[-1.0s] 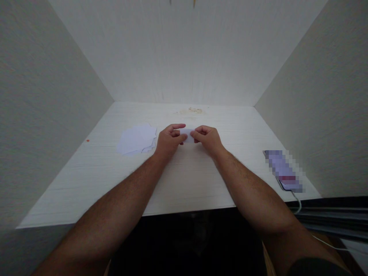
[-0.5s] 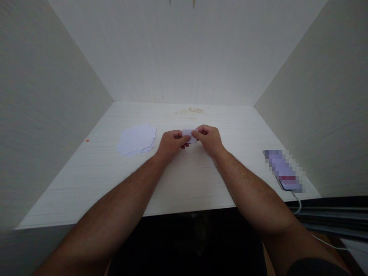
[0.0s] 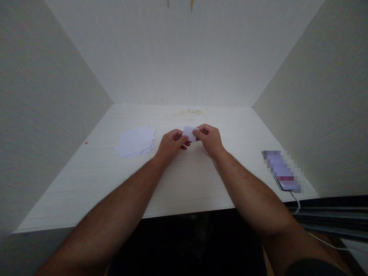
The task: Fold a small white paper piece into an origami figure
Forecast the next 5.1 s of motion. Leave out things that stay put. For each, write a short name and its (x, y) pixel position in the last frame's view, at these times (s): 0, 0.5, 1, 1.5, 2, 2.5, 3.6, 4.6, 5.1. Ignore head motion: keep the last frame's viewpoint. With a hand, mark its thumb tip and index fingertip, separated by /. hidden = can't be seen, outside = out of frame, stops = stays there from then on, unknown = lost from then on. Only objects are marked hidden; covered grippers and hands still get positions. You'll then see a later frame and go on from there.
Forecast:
small white folded paper: (190, 134) (185, 136) (182, 135) (181, 137) (184, 138) (187, 136) (189, 134) stops
left hand: (190, 137)/(187, 139) (185, 133)/(182, 136) (183, 133)/(181, 136) (183, 132)/(180, 134) (187, 134)/(183, 135) (186, 137)/(180, 140) (187, 140)/(185, 145) (191, 141)/(188, 146) (191, 142)/(188, 147)
right hand: (193, 131)/(195, 134) (188, 141)/(193, 142) (190, 136)/(187, 128) (189, 138)/(188, 136) (190, 141)/(188, 137) (193, 141)/(193, 136) (194, 134)/(197, 134) (194, 131)/(196, 131) (194, 130)/(197, 131)

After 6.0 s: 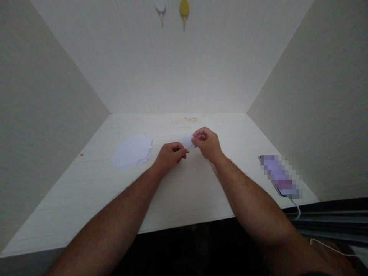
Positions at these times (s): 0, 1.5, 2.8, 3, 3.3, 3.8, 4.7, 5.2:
small white folded paper: (189, 143) (184, 148) (180, 143) (179, 142) (178, 142) (179, 142) (180, 145) (179, 147)
left hand: (189, 150)/(186, 155) (183, 142)/(181, 146) (177, 139)/(176, 143) (176, 138)/(176, 143) (175, 138)/(175, 143) (175, 139)/(175, 142) (186, 144)/(182, 145) (183, 143)/(180, 145)
right hand: (192, 139)/(195, 136) (182, 145)/(188, 150) (180, 149)/(185, 150) (182, 147)/(186, 150) (182, 149)/(185, 150) (181, 150)/(185, 151) (183, 147)/(188, 151) (184, 149)/(188, 153)

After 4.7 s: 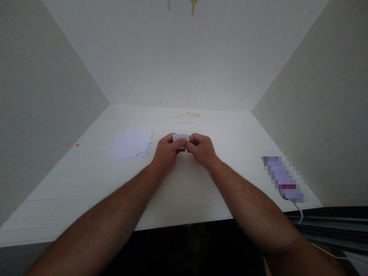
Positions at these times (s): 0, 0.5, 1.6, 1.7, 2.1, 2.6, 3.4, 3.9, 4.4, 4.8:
right hand: (184, 143)/(189, 148) (185, 145)/(189, 149) (184, 142)/(189, 146) (185, 141)/(189, 144) (191, 139)/(188, 139) (188, 139)/(189, 141) (189, 141)/(185, 138) (191, 142)/(187, 143) stops

